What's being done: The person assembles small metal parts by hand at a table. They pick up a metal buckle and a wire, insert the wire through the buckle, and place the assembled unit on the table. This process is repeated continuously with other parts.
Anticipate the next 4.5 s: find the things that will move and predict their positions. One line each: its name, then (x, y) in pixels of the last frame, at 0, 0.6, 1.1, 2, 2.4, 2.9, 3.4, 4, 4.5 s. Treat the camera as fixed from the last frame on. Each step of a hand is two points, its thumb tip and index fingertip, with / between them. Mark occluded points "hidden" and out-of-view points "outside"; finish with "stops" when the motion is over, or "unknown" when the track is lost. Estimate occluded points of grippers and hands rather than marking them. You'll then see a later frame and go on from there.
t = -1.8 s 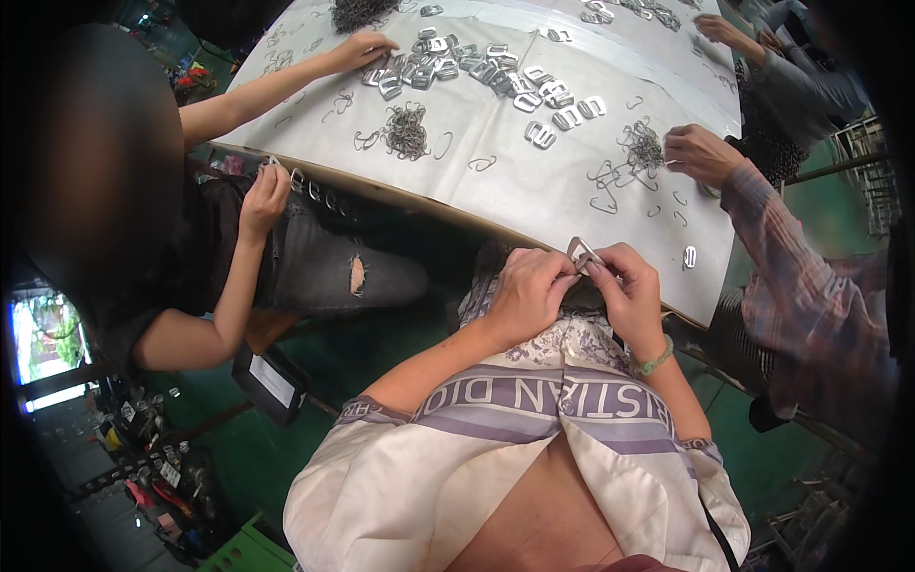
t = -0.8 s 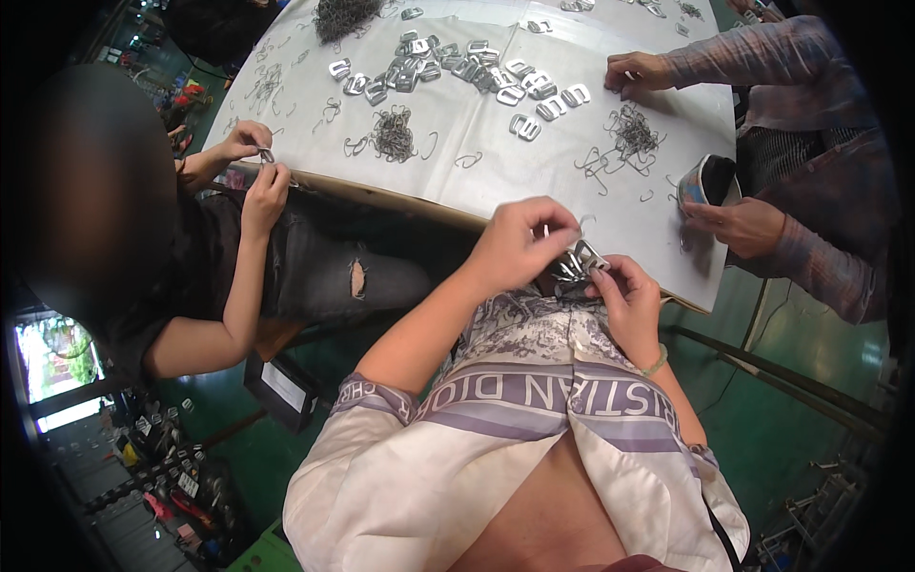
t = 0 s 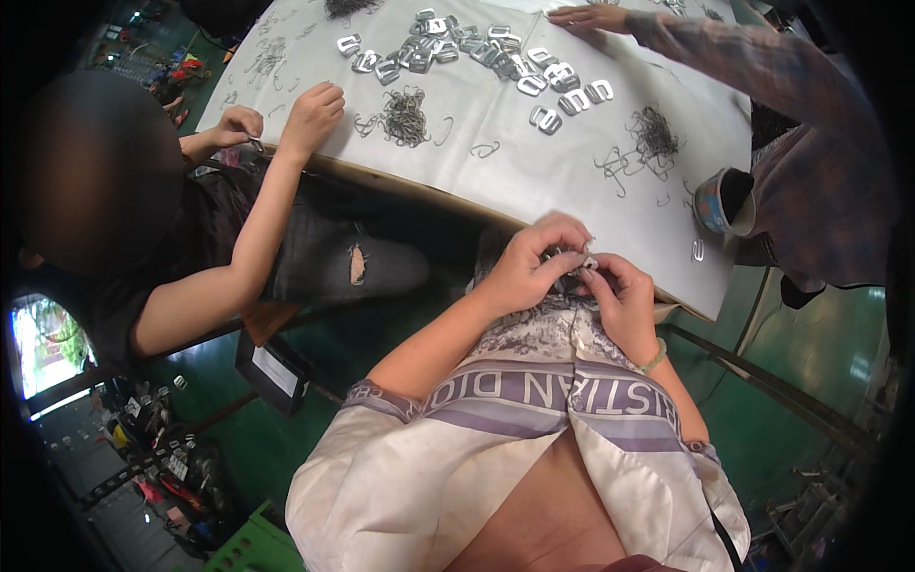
chain of linked metal buckles: (575, 272) (570, 274) (579, 270) (587, 279) (589, 264) (584, 264) (590, 272) (601, 279) (601, 281)
silver metal buckle: (545, 120) (541, 118) (592, 236) (600, 275) (605, 258) hidden hidden hidden hidden
silver metal buckle: hidden hidden hidden hidden hidden hidden hidden (598, 182) (606, 199)
silver metal buckle: hidden hidden hidden hidden hidden hidden hidden (591, 155) (592, 175)
silver metal buckle: (598, 92) (598, 92) (598, 92) (598, 92) (598, 92) (598, 92) (595, 112) (591, 141) (589, 133)
silver metal buckle: (573, 103) (573, 103) (573, 103) (573, 103) (573, 103) (573, 103) (563, 85) (572, 171) (553, 152)
bent wire hook: hidden hidden (618, 181) (622, 190) (613, 242) (594, 255) hidden hidden hidden
left hand: (576, 258)/(579, 253) (565, 274)/(569, 269) (572, 261)/(570, 257) (599, 170)/(598, 169) (592, 236)/(593, 229) (581, 259)/(580, 253) (583, 275)/(585, 265) (592, 278)/(600, 270) (593, 280)/(598, 272)
right hand: (587, 273)/(583, 265) (541, 128)/(553, 118) (598, 240)/(594, 240) (603, 284)/(601, 277) (608, 272)/(604, 265) (599, 258)/(598, 244) (562, 104)/(569, 75) (601, 178)/(602, 166) (607, 213)/(617, 195)

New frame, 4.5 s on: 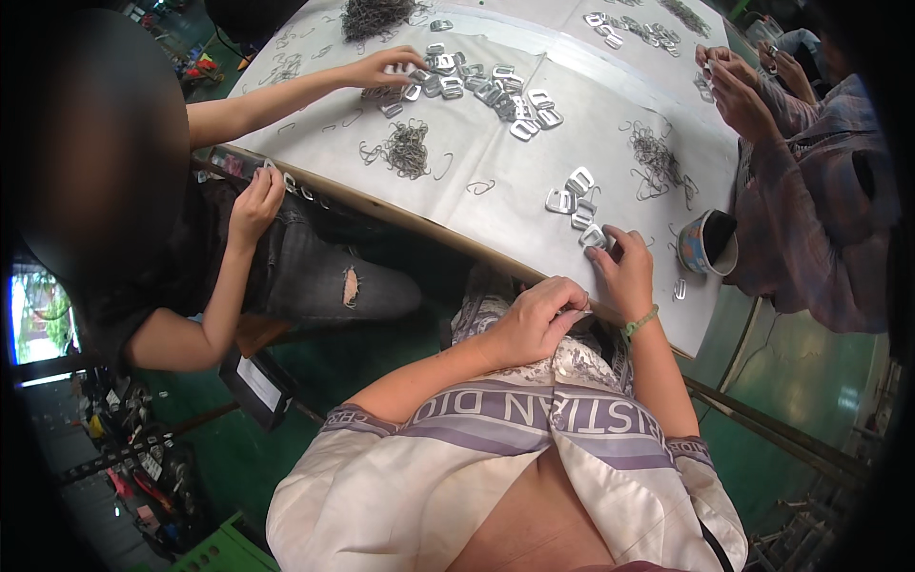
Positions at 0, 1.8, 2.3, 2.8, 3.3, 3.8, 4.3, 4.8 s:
chain of linked metal buckles: (582, 315) (566, 311) (561, 311) (567, 298) (569, 305) (573, 311) (569, 300) (581, 299)
silver metal buckle: (592, 237) (583, 307) (573, 306) (575, 292) hidden hidden hidden hidden
silver metal buckle: (583, 214) (583, 214) (583, 214) (583, 214) (583, 214) (562, 213) (596, 275) (640, 301)
left hand: (574, 313)/(579, 305) (593, 203)/(592, 199) (583, 209)/(581, 207) (560, 294)/(558, 286) (569, 304)/(567, 297) (567, 312)/(570, 305) (570, 301)/(570, 291) (570, 261)/(574, 255)
right hand: (592, 251)/(603, 234) (589, 320)/(590, 315) (584, 318)/(585, 316) (584, 306)/(580, 302) (577, 311)/(573, 302) (560, 225)/(564, 207) (596, 276)/(590, 272) (605, 308)/(602, 301)

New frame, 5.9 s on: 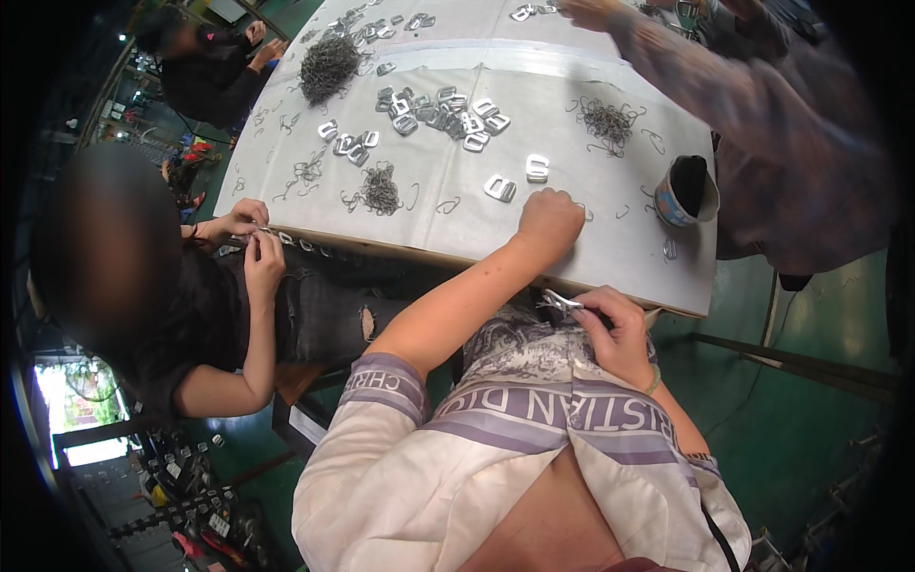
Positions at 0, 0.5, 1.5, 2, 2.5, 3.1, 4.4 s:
chain of linked metal buckles: (559, 303) (563, 292) (557, 300) (559, 288) (571, 280) (582, 285) (558, 292)
silver metal buckle: (538, 169) (538, 169) (545, 164) (558, 251) (573, 270) (586, 277) hidden
bent wire hook: (586, 213) (562, 263) (558, 285) hidden hidden hidden hidden
left hand: (562, 219)/(562, 218) (554, 259)/(559, 254) (548, 295)/(551, 287) (554, 278)/(550, 272) (557, 278)/(557, 273) (581, 211)/(579, 209) (549, 284)/(550, 275)
right hand: (581, 313)/(577, 304) (580, 299)/(579, 294) (553, 166)/(556, 163) (577, 265)/(575, 259) (592, 282)/(590, 276) (604, 292)/(603, 286) (519, 195)/(516, 179)

